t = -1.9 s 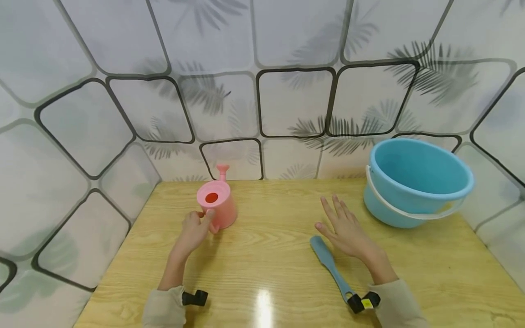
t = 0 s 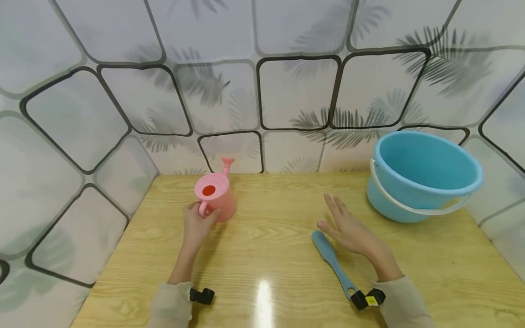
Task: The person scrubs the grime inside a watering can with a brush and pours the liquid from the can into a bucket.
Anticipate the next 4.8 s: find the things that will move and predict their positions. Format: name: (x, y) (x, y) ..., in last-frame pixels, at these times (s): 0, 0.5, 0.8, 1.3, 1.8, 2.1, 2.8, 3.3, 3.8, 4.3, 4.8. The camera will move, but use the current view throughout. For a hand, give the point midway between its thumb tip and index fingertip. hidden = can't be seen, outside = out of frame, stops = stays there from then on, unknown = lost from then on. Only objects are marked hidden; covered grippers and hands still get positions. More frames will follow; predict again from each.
pink watering can: (216, 196) (214, 196) (213, 196) (213, 196) (214, 197) (214, 196) (217, 194) (215, 186) (215, 183) (217, 180) (232, 178)
blue scrub brush: (333, 261) (333, 261) (333, 261) (331, 257) (331, 232) (332, 229) (327, 228) (329, 225) (330, 223) (327, 227) (325, 212)
left hand: (215, 210) (216, 208) (215, 210) (216, 209) (215, 211) (217, 208) (220, 204) (220, 201) (220, 200) (225, 187) (237, 196)
right hand: (322, 208) (319, 225) (318, 237) (319, 237) (328, 224) (332, 225) (326, 228) (329, 227) (329, 228) (329, 230) (324, 215)

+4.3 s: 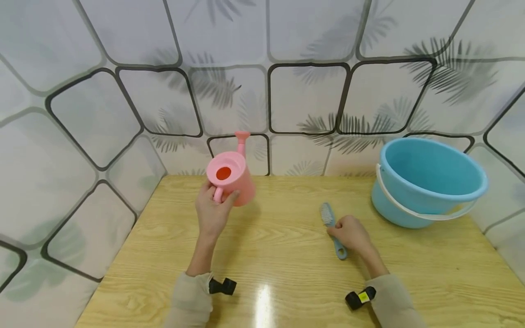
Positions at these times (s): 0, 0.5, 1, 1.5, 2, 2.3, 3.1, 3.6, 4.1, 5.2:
pink watering can: (231, 178) (244, 177) (261, 179) (274, 182) (287, 190) (286, 190) (290, 192) (294, 188) (299, 192) (300, 194)
blue scrub brush: (333, 230) (331, 214) (337, 195) (333, 186) (319, 201) (314, 206) (326, 206) (330, 191) (332, 193) (331, 195)
left hand: (235, 187) (246, 196) (262, 197) (275, 201) (284, 207) (283, 205) (285, 209) (289, 207) (290, 213) (291, 216)
right hand: (335, 232) (330, 217) (335, 196) (336, 193) (330, 211) (326, 215) (340, 206) (346, 186) (349, 187) (354, 183)

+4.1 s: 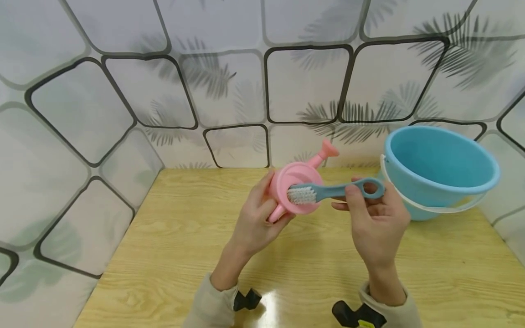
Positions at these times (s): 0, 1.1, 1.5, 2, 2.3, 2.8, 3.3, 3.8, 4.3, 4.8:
blue scrub brush: (332, 191) (331, 194) (329, 191) (329, 190) (326, 189) (316, 196) stops
right hand: (351, 184) (356, 180) (354, 175) (351, 173) (345, 175) (323, 186) (325, 189) stops

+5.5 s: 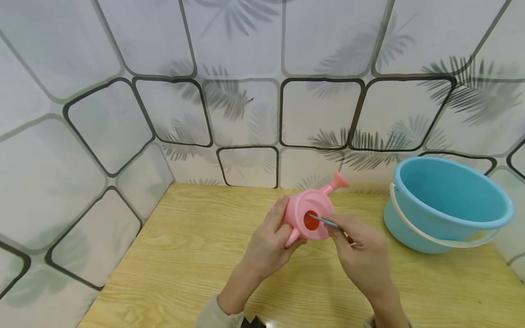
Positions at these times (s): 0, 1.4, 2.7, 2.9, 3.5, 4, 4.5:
right hand: (323, 222) (330, 220) stops

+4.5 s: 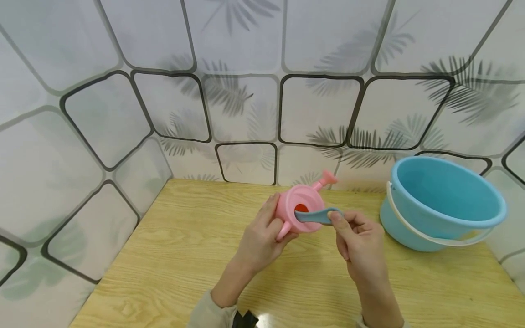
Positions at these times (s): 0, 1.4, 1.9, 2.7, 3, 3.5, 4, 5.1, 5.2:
left hand: (290, 231) (287, 236) (283, 235) (286, 237) (290, 237) (291, 242) (293, 234) stops
right hand: (330, 217) (329, 224) (331, 222) (321, 222) (320, 224) (307, 221) (306, 223) (323, 219) (324, 220)

